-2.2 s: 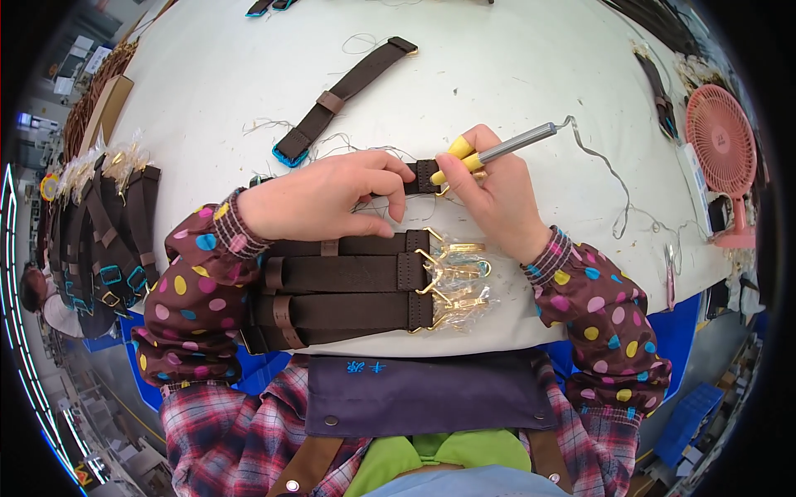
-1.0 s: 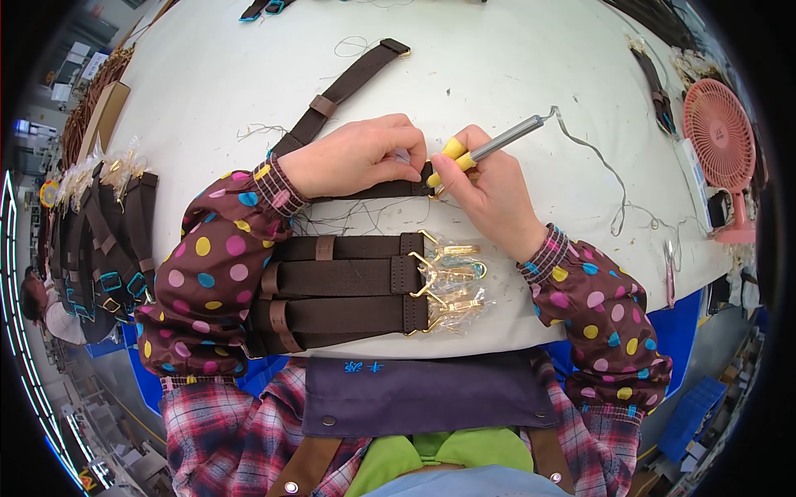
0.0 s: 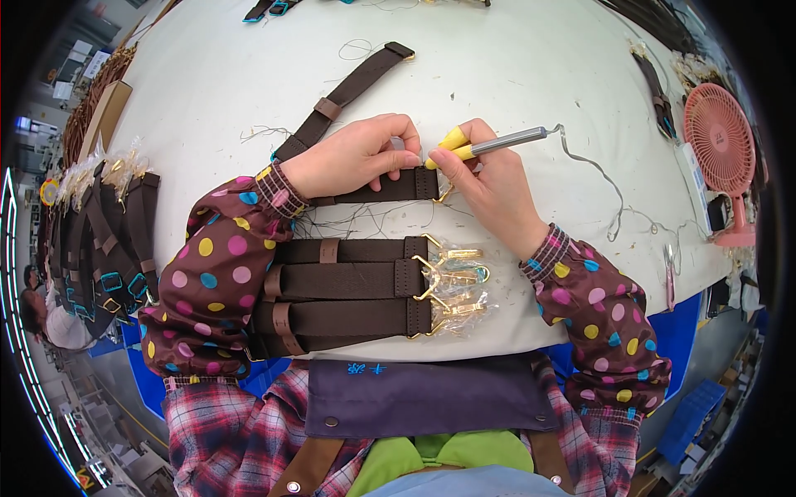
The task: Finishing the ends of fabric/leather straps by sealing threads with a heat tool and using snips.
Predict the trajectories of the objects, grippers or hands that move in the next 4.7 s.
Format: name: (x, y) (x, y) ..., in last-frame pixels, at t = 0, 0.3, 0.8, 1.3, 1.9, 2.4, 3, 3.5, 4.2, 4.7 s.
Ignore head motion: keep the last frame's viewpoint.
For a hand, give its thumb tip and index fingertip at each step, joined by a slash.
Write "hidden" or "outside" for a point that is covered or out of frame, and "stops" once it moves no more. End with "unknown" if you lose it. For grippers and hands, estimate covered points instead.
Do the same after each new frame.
yellow and grey heat pen: (485, 147) (497, 147) (492, 145) (497, 144) (527, 147) (498, 145) (495, 137) (485, 143) (519, 140) (484, 161)
brown strap with gold clasp: (363, 191) (364, 191) (364, 193) (361, 189) (359, 215) stops
brown strap with blue buckle: (341, 97) (341, 97) (341, 97) (341, 97) (373, 118) (367, 157) (364, 153) (366, 152) (376, 161) (368, 163)
left hand: (415, 159)/(409, 158) (415, 158)/(409, 154) (417, 161)/(406, 159) (407, 151)/(395, 146) (379, 138)/(390, 99) (353, 164)/(394, 146) (378, 160)/(390, 138) (370, 165)/(405, 160) (390, 179)/(405, 161) (420, 170)/(415, 160)
right hand: (432, 153)/(453, 150) (441, 146)/(460, 149) (439, 146)/(458, 150) (444, 143)/(462, 145) (492, 123)/(494, 111) (464, 135)/(470, 110) (465, 122)/(467, 105) (443, 151)/(448, 113) (487, 144)/(494, 111) (458, 171)/(465, 141)

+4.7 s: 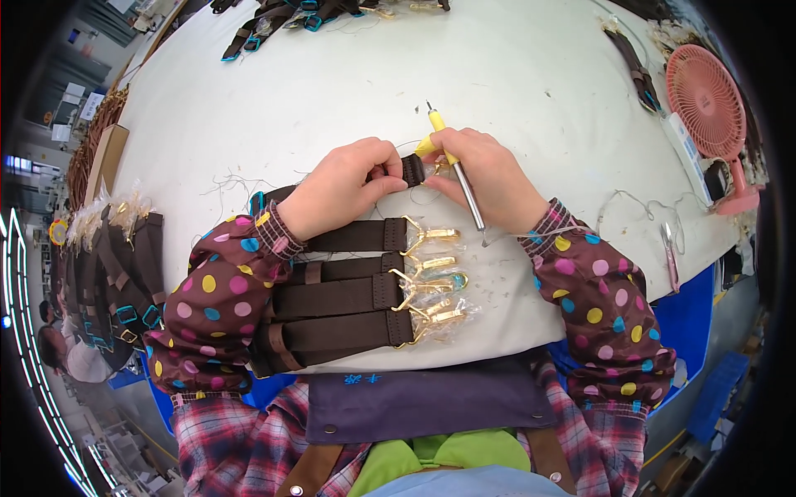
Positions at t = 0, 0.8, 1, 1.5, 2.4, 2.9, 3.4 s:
left hand: (397, 185)/(390, 176) (395, 164)/(391, 165) (392, 157)/(386, 160) (390, 180)/(393, 156) (388, 207)/(401, 202) (376, 188)/(385, 175) (385, 177)/(412, 168)
right hand: (434, 181)/(435, 152) (430, 181)/(433, 155) (429, 182)/(432, 153) (437, 183)/(431, 153) (431, 160)/(435, 138) stops

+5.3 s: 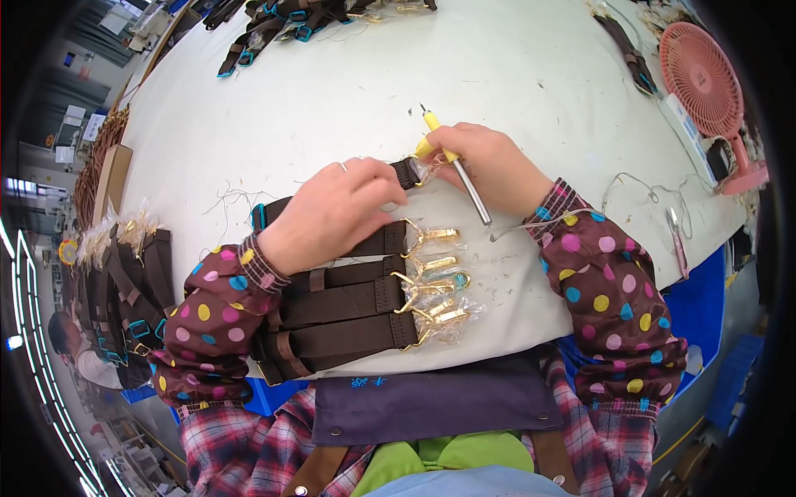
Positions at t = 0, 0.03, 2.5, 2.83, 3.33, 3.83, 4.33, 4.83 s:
yellow and grey heat pen: (456, 164) (460, 163) (463, 140) (462, 142) (459, 142) (459, 122) (456, 123) (451, 124)
left hand: (385, 214)/(399, 202) (383, 207)/(396, 191) (391, 199)/(390, 183) (392, 189)/(387, 179) (393, 180)/(387, 172) (384, 145)/(380, 149) (384, 148)/(379, 148) (384, 162)/(376, 161)
right hand: (438, 162)/(431, 152) (438, 162)/(432, 150) (413, 161)/(434, 155) (410, 166)/(432, 158) (411, 165)/(431, 158) (408, 140)/(428, 137) (406, 141)/(429, 138) (400, 144)/(423, 139)

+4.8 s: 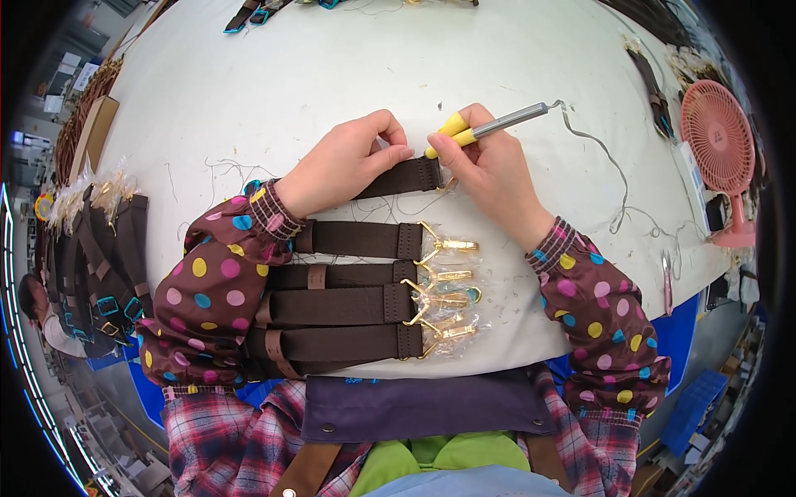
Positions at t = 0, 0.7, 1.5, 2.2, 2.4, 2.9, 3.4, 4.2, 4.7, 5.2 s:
yellow and grey heat pen: (486, 129) (486, 129) (499, 163) (486, 167) (480, 178) (502, 162) (489, 153) stops
brown strap with blue buckle: (356, 185) (357, 186) (358, 181) (357, 180) (346, 174) (334, 196) (336, 193) (335, 194) (345, 193) (347, 194)
left hand: (404, 153)/(394, 150) (407, 148)/(396, 144) (376, 134)/(364, 115) (356, 184)/(360, 162) (322, 190)/(342, 171) (405, 208)/(399, 188) (399, 191)/(392, 187) (394, 213)/(388, 202) (414, 187)/(414, 172) (417, 182)/(417, 170)
right hand: (429, 139)/(452, 138) (430, 140)/(453, 137) (460, 152)/(470, 131) (458, 173)/(461, 145) (457, 175)/(453, 152) (440, 163)/(439, 149) (429, 166)/(451, 164) stops

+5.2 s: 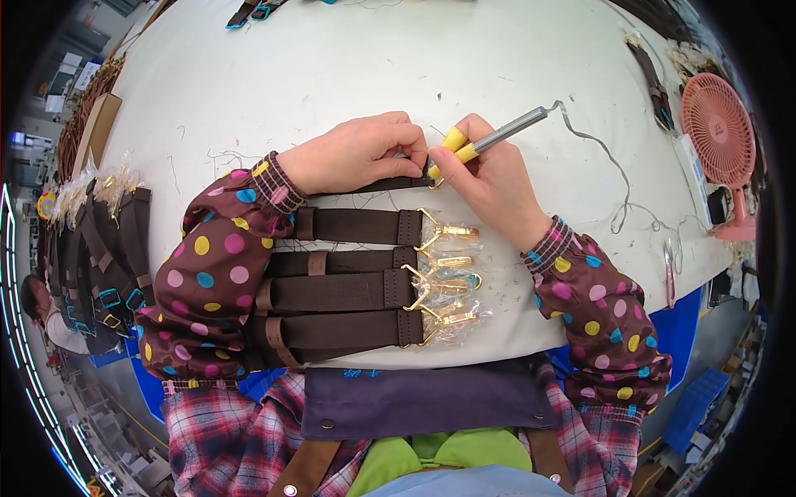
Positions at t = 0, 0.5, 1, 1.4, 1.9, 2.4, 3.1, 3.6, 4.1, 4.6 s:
yellow and grey heat pen: (488, 142) (494, 136) (484, 133) (484, 132) (492, 130) (490, 130) (493, 161) (474, 163) (479, 156) (480, 153)
left hand: (415, 172)/(414, 160) (409, 152)/(404, 148) unknown
right hand: (429, 154)/(453, 154) (432, 145)/(455, 145) (425, 140)/(448, 139) (426, 141)/(450, 138) (434, 133)/(456, 137) (433, 134)/(456, 137) (448, 148)/(461, 136) (442, 174)/(445, 141) (439, 156)/(449, 128) (441, 153)/(449, 123)

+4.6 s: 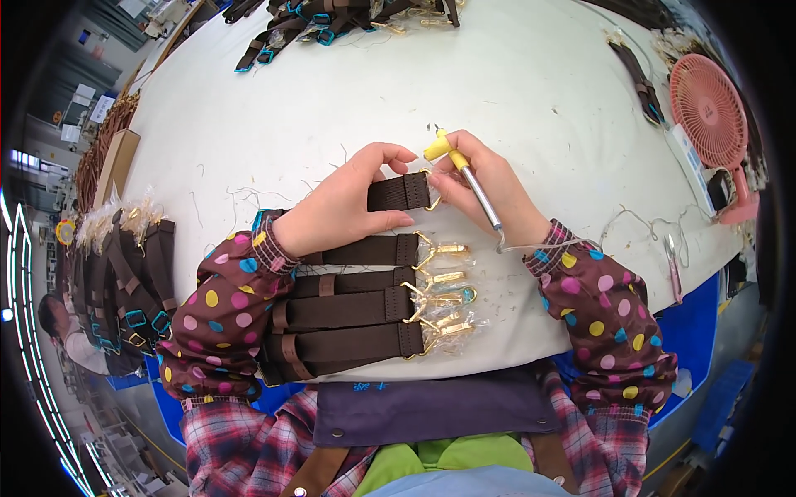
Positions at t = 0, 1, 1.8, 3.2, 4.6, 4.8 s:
yellow and grey heat pen: (469, 175) (471, 171) (477, 174) (490, 187) (492, 180) (497, 174)
brown strap with blue buckle: (348, 203) (338, 195) (344, 203) (328, 282) hidden hidden
bunch of brown straps: (350, 321) (350, 321) (350, 321) (333, 331) (330, 228) (335, 208)
left hand: (408, 222)/(410, 161) (392, 187)/(399, 164) (347, 206)/(353, 182) (358, 387)/(372, 309) (345, 255)/(355, 182) (347, 225)/(349, 181)
right hand: (433, 179)/(438, 151) (431, 170)/(442, 148) (437, 172)/(447, 150) (447, 187)/(453, 172) (449, 176)/(456, 164) (455, 165)/(462, 153)

